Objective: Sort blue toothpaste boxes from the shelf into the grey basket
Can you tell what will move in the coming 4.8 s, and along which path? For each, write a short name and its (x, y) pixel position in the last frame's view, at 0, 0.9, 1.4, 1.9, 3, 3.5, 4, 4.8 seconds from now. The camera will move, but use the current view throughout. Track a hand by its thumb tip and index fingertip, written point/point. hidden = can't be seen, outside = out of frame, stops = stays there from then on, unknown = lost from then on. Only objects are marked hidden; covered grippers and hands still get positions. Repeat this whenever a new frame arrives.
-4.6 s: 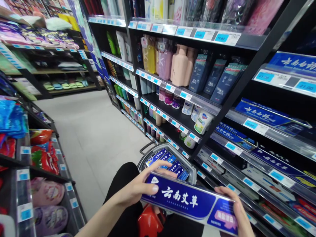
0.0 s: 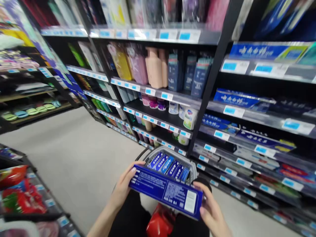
blue toothpaste box: (166, 192) (176, 187) (181, 196) (180, 201) (203, 214) (204, 208) (203, 207) (166, 191)
left hand: (137, 169)/(143, 166) (138, 179)/(149, 167) (162, 210)/(164, 177) (163, 217)/(166, 180) (162, 212)/(170, 195) (161, 209)/(172, 192) (167, 208)/(174, 192) (132, 193)/(123, 186)

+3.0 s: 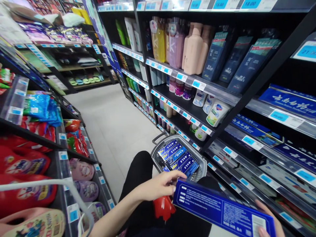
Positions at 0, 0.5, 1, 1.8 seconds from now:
blue toothpaste box: (222, 212) (221, 206) (222, 206) (176, 173)
left hand: (179, 192)/(187, 180) (176, 188)/(188, 178) (185, 191)/(191, 179) (148, 164)/(142, 156)

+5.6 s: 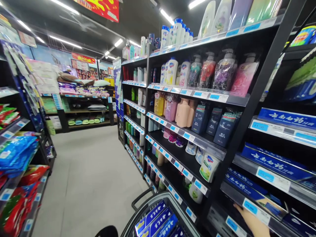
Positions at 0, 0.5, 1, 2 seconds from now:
right hand: (238, 207)/(239, 204) (241, 214)/(250, 215) (244, 216)/(249, 208) outside

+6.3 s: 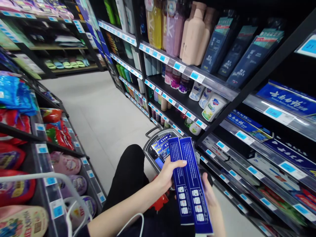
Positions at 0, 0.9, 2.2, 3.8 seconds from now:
blue toothpaste box: (196, 184) (186, 162) (182, 166) hidden
blue toothpaste box: (180, 181) (168, 170) (132, 171) (138, 168)
left hand: (186, 162)/(183, 156) (166, 152)/(166, 149) (135, 159)/(140, 160) (143, 156)/(143, 156)
right hand: (203, 175)/(192, 174) (202, 184)/(209, 171) (186, 168)/(183, 168) unknown

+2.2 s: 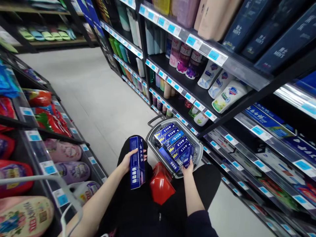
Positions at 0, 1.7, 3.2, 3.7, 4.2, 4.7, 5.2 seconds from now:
blue toothpaste box: (137, 162) (143, 160) (202, 191) (207, 194) (205, 190) (201, 187) (197, 194)
left hand: (139, 150)/(145, 151) (148, 147)/(148, 147) (161, 203)/(171, 148) (172, 197)/(171, 149) (167, 189)/(169, 149) (165, 186)/(168, 147) (158, 188)/(160, 155)

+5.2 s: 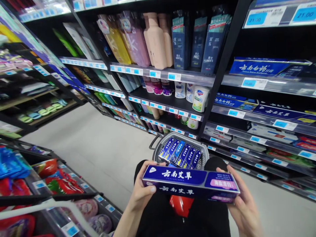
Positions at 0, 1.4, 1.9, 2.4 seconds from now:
blue toothpaste box: (190, 182) (184, 200) (188, 171) (190, 161)
left hand: (155, 188)/(154, 165) (175, 171)/(173, 159) (154, 173)/(147, 165) (152, 171)/(145, 165)
right hand: (236, 195)/(227, 169) (193, 212)/(185, 191) unknown

